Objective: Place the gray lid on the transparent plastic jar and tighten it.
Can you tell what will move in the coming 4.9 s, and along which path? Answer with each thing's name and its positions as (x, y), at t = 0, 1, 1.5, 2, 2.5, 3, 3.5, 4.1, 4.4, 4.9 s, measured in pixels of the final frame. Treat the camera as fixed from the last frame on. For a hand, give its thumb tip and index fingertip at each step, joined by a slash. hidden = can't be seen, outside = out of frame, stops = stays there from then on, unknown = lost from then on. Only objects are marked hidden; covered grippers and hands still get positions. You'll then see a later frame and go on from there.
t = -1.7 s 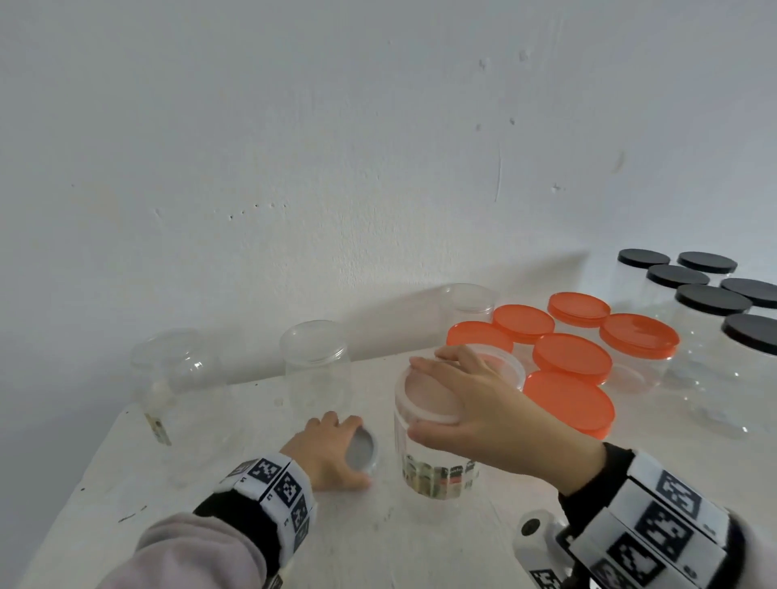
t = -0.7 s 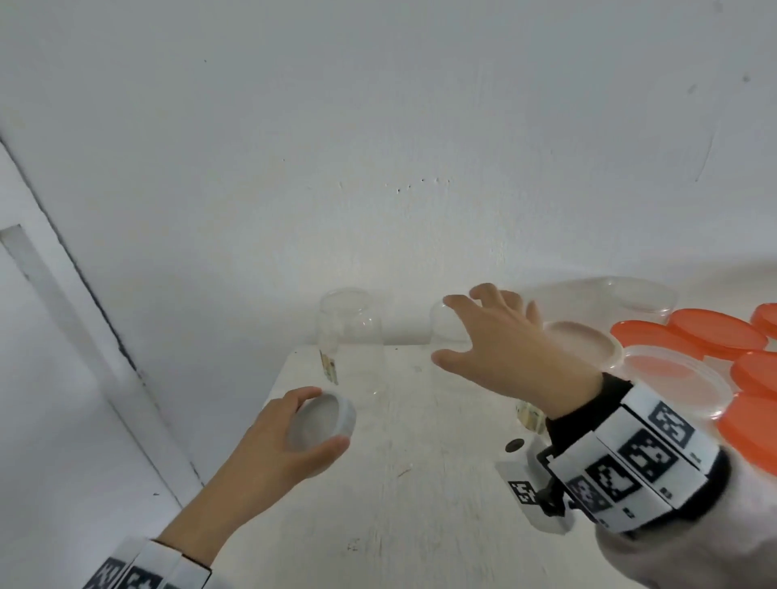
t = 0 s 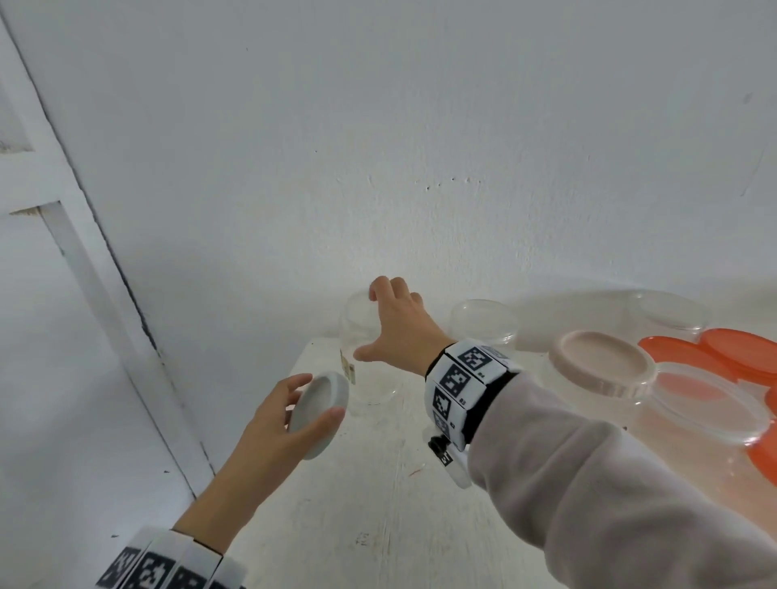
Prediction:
gray lid: (319, 413) (331, 324) (404, 319) (458, 348) (500, 395) (490, 402) (481, 409) (479, 403) stops
large clear jar with label: (368, 349) (403, 449) (440, 419) (458, 438) (476, 464) (480, 469) (472, 469) stops
left hand: (340, 406)/(317, 372) (362, 311)/(322, 283) (428, 320)/(411, 286) (494, 376)/(459, 310) (545, 439)/(505, 345) (500, 466)/(441, 322) (503, 482)/(478, 385) (505, 474)/(473, 379) (514, 469)/(474, 376) (508, 473)/(471, 379)
right hand: (356, 356)/(370, 299) (426, 482)/(453, 452) (454, 514)/(462, 416) (470, 521)/(476, 419) (473, 488)/(487, 381) (508, 493)/(521, 348) (499, 455)/(424, 372) (493, 455)/(430, 364) (459, 444)/(450, 360) (466, 447)/(426, 365)

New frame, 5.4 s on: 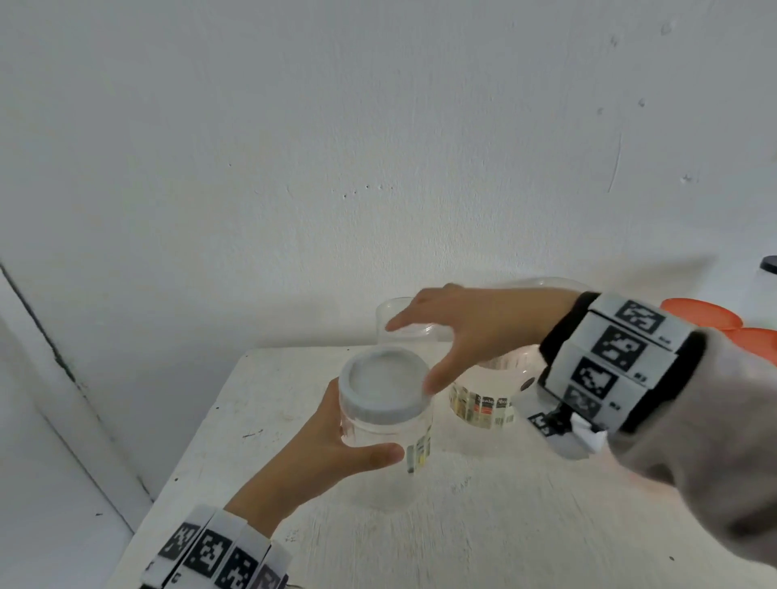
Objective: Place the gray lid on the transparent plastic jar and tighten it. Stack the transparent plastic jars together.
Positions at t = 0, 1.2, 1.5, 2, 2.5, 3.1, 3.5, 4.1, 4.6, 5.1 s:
clear jar with pink lid: (484, 389) (437, 366) (349, 321) (344, 303) (348, 304) (351, 305) stops
gray lid: (385, 384) (323, 333) (260, 298) (265, 278) (293, 279) (299, 276) stops
large clear jar with label: (386, 443) (335, 381) (268, 347) (272, 312) (297, 316) (302, 313) stops
small clear jar with clear lid: (404, 328) (404, 328) (404, 328) (404, 328) (404, 328) (404, 328) (404, 328) (404, 328) (415, 335) (422, 323)
small clear jar with clear lid: hidden hidden hidden hidden hidden hidden hidden (569, 390) (562, 367) (477, 312)
left hand: (406, 446)/(375, 362) (344, 377)/(310, 333) (286, 333)/(240, 298) (287, 299)/(252, 282) (310, 299)/(276, 280) (317, 298)/(280, 279) (313, 277)/(283, 243) (409, 313)/(392, 280) (427, 330)/(394, 295) (435, 324)/(394, 289)
right hand: (418, 386)/(382, 322) (432, 366)/(429, 314) (327, 318)/(362, 281) (313, 289)/(349, 266) (326, 291)/(354, 270) (335, 288)/(363, 266) (372, 282)/(399, 247) (518, 367)/(525, 326) (526, 388)/(513, 329) (460, 318)/(466, 278)

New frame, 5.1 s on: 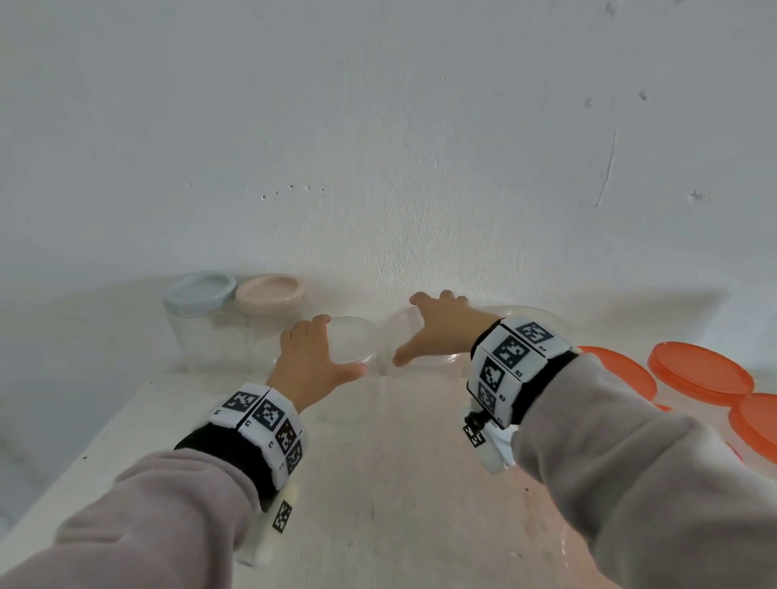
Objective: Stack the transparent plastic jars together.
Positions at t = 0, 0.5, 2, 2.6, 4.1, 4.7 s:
small clear jar with clear lid: (348, 362) (346, 348) (371, 353) stops
clear jar with clear lid: (534, 316) (534, 316) (534, 316) (534, 316) (524, 341) (494, 291)
clear jar with orange lid: hidden hidden (538, 411) (549, 411) (653, 335) (653, 335)
clear jar with orange lid: (662, 428) (662, 428) (662, 428) (662, 428) (673, 484) (661, 484)
clear jar with orange lid: hidden hidden (658, 538) (705, 570) (751, 418) (716, 416)
left hand: (366, 363)/(324, 315) (360, 345)/(333, 313) (537, 423)/(506, 348) (570, 436)/(512, 357) (556, 349)/(485, 300) (526, 285)/(442, 233)
right hand: (392, 362)/(411, 306) (382, 343)/(417, 305) (634, 553)/(602, 431) outside/(600, 451) (722, 494)/(733, 395) (689, 507)/(707, 416)

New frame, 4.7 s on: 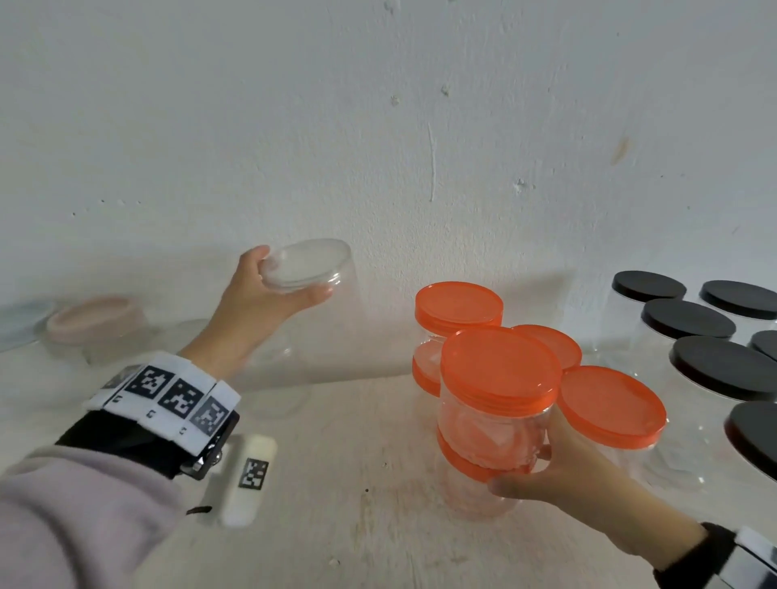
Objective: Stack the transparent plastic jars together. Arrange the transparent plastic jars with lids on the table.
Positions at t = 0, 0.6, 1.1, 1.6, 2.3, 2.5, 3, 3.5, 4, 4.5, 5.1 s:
clear jar with clear lid: (312, 295) (210, 286) stops
clear jar with orange lid: (458, 321) (458, 321) (458, 321) (458, 321) (437, 321) (424, 312) (412, 304) stops
clear jar with orange lid: (431, 374) (431, 374) (431, 374) (431, 374) (433, 377) (419, 366) (408, 354) (420, 347) stops
clear jar with orange lid: (552, 349) (552, 349) (552, 349) (552, 349) (552, 349) (552, 349) (552, 349) (552, 349) (541, 359) (538, 351) (545, 350)
clear jar with orange lid: (608, 421) (608, 421) (608, 421) (608, 421) (608, 421) (608, 421) (608, 421) (608, 421) (593, 412) (587, 407) (594, 408)
clear jar with orange lid: (481, 470) (465, 471) (397, 460) (356, 413) (351, 382) (349, 372) (341, 361) stops
clear jar with orange lid: (497, 398) (477, 402) (397, 390) (350, 353) (348, 328) (345, 319) (336, 310) stops
left hand: (325, 286)/(265, 240) (229, 274)/(158, 247) (245, 294)/(186, 238) (363, 422)/(316, 362) (373, 385)/(321, 351) (366, 374)/(319, 354) (347, 365)/(308, 353) (395, 384)/(369, 361) (548, 376)/(507, 314) (555, 373)/(503, 313) (568, 370)/(510, 307)
right hand: (484, 492)/(511, 398) (465, 495)/(492, 399) (388, 480)/(412, 392) (370, 418)/(407, 370) (417, 382)/(471, 336) (406, 372)/(452, 337) (398, 364)/(439, 339) (462, 344)/(504, 308) (550, 410)/(623, 372) (549, 411)/(637, 368) (556, 414)/(657, 368)

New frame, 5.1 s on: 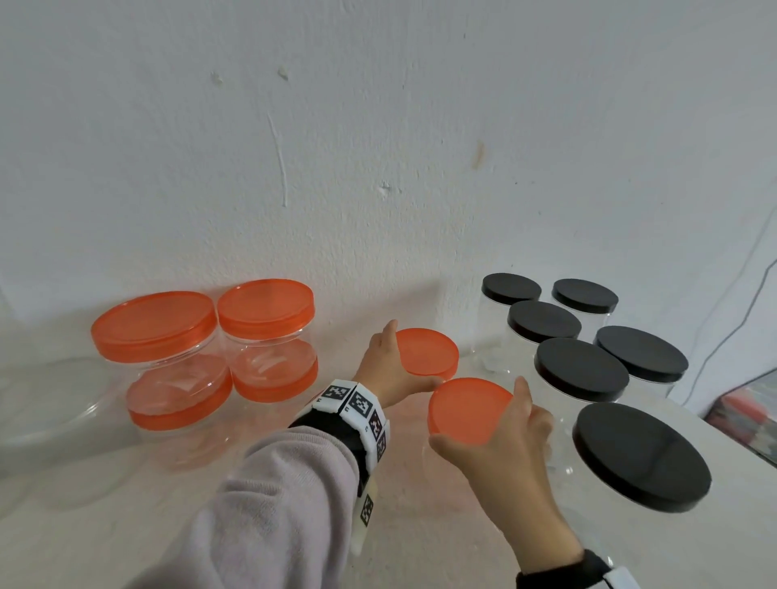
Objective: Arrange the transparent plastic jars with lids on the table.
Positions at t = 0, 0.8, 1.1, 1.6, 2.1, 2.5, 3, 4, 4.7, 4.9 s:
clear jar with orange lid: (422, 363) (368, 396) (367, 391) (357, 380) (355, 372) (359, 378) stops
clear jar with orange lid: (469, 423) (379, 331) (378, 329) (359, 321) (356, 314) (355, 300) stops
tall clear jar with black lid: (629, 483) (629, 483) (629, 483) (629, 483) (629, 483) (629, 483) (629, 483) (636, 479) (474, 329) (461, 315)
tall clear jar with black lid: (577, 387) (577, 387) (577, 387) (577, 387) (577, 387) (577, 387) (577, 387) (587, 389) (537, 390) (535, 389)
left hand: (446, 382)/(389, 318) (386, 400)/(321, 357) (373, 397)/(330, 371) (295, 356)/(292, 328) (214, 372)/(194, 327) (201, 382)/(186, 329) (362, 398)/(351, 326) (636, 512)/(587, 386) (470, 334)/(442, 290) (456, 319)/(433, 288)
right hand: (432, 436)/(521, 373) (352, 337)/(430, 273) (365, 401)/(412, 346) (349, 395)/(387, 355) (346, 389)/(379, 354) (351, 383)/(394, 348) (553, 419)/(576, 353) (589, 398)/(572, 359) (520, 391)/(515, 321) (517, 385)/(517, 340)

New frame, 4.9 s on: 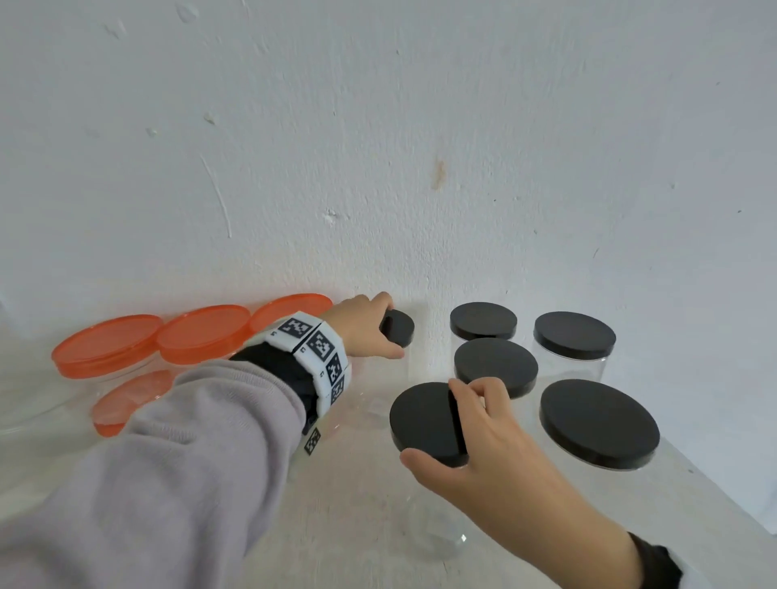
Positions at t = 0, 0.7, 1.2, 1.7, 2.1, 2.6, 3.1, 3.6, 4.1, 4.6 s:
tall clear jar with black lid: (387, 352) (379, 350) hidden hidden hidden (381, 330) stops
tall clear jar with black lid: (435, 451) (437, 454) (438, 451) (439, 448) (431, 441) (416, 428) (407, 420) (390, 395) stops
tall clear jar with black lid: (482, 327) (482, 327) (484, 327) (452, 326) (436, 330) stops
tall clear jar with black lid: (592, 448) (592, 448) (592, 448) (592, 448) (592, 448) (592, 448) (592, 448) (583, 449) (541, 462) (541, 462)
tall clear jar with black lid: (571, 351) (571, 351) (571, 351) (571, 351) (571, 351) (571, 351) (571, 351) (571, 351) (571, 351) (528, 331)
left hand: (403, 354)/(390, 318) (401, 344)/(397, 307) (504, 328)/(486, 303) (474, 329)/(456, 304) (452, 331)/(451, 303) (449, 311)/(447, 286) (420, 426)/(428, 369) (406, 394)/(397, 343) (405, 400)/(395, 342) (406, 397)/(393, 338)
right hand: (396, 444)/(435, 388) (399, 453)/(438, 374) (396, 468)/(429, 372) (397, 466)/(427, 372) (396, 456)/(418, 378) (378, 435)/(408, 361) (482, 413)/(480, 351) (560, 475)/(563, 379) (585, 334)/(593, 322) (516, 341)/(523, 294)

